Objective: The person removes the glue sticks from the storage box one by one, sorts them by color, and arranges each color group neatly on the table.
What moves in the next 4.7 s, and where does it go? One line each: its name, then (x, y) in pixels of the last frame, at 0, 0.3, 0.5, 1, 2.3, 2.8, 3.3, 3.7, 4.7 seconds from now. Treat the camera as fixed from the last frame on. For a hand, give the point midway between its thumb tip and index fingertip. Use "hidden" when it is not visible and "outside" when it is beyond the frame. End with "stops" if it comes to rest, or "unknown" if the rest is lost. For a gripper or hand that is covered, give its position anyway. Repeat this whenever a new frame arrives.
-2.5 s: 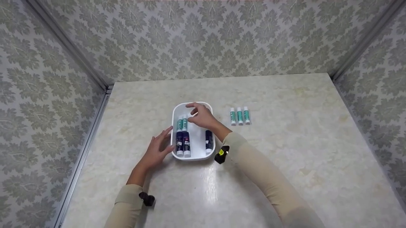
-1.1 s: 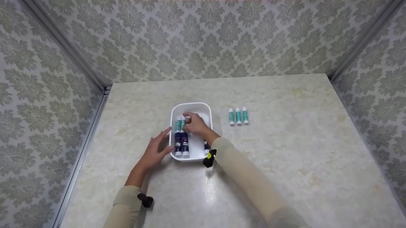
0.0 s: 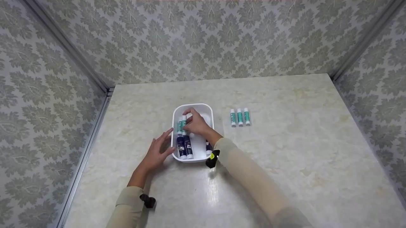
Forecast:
green and white glue stick: (185, 124) (183, 123) (185, 121) (193, 114) (220, 109) (230, 110) (245, 111) (251, 113) (249, 116)
right hand: (180, 121) (179, 120) (181, 118) (189, 111) (216, 104) (225, 105) (240, 106) (246, 107) (243, 111)

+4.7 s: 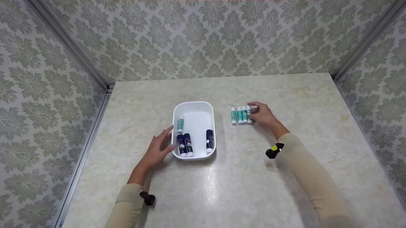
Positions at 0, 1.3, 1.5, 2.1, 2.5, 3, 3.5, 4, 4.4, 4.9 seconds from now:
right hand: (244, 109) (242, 109) (242, 109) (241, 106) (230, 104) (207, 106) (189, 109) (180, 114) (179, 118) (177, 120)

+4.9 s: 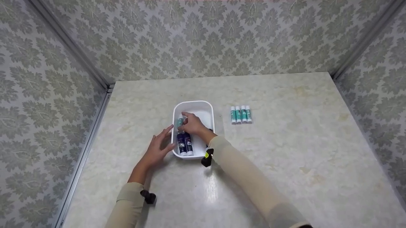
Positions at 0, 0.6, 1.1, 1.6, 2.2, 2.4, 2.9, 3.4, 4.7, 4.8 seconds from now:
green and white glue stick: (181, 123) (179, 124) (180, 122) (183, 120) (194, 113) (201, 112) (218, 109) (234, 108) (253, 112) (252, 112)
right hand: (177, 120) (175, 122) (176, 120) (179, 118) (190, 110) (196, 109) (213, 105) (229, 104) (249, 108) (248, 108)

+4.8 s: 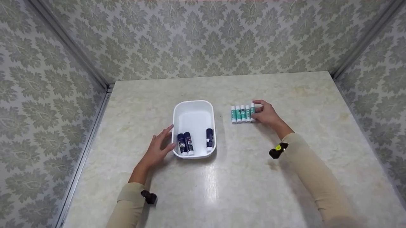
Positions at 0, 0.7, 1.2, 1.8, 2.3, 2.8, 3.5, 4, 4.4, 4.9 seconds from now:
right hand: (248, 108) (247, 108) (246, 109) (243, 104) (226, 108) (209, 112) (185, 124) (180, 133) (181, 139) (184, 141)

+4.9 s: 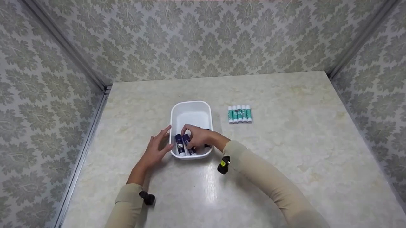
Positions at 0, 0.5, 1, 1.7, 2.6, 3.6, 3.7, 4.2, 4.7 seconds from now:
dark blue glue stick: (189, 144) (189, 144) (190, 141) (211, 131) (235, 128) (237, 136) stops
right hand: (182, 141) (182, 140) (182, 136) (203, 125) (227, 123) (229, 129) (229, 129) (229, 127) (223, 120)

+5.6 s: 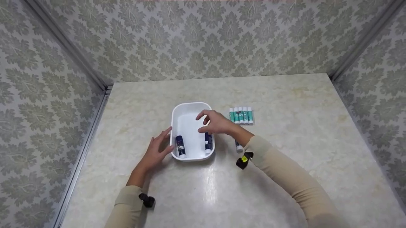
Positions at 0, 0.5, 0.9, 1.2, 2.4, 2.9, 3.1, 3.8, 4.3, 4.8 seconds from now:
dark blue glue stick: (181, 146) (181, 146) (181, 146) (181, 146) (183, 147) (184, 145) (186, 143) (202, 134) (216, 130) (232, 130)
right hand: (194, 125) (184, 130) (179, 135) (177, 137) (176, 143) (177, 140) (179, 138) (195, 128) (208, 124) (225, 124)

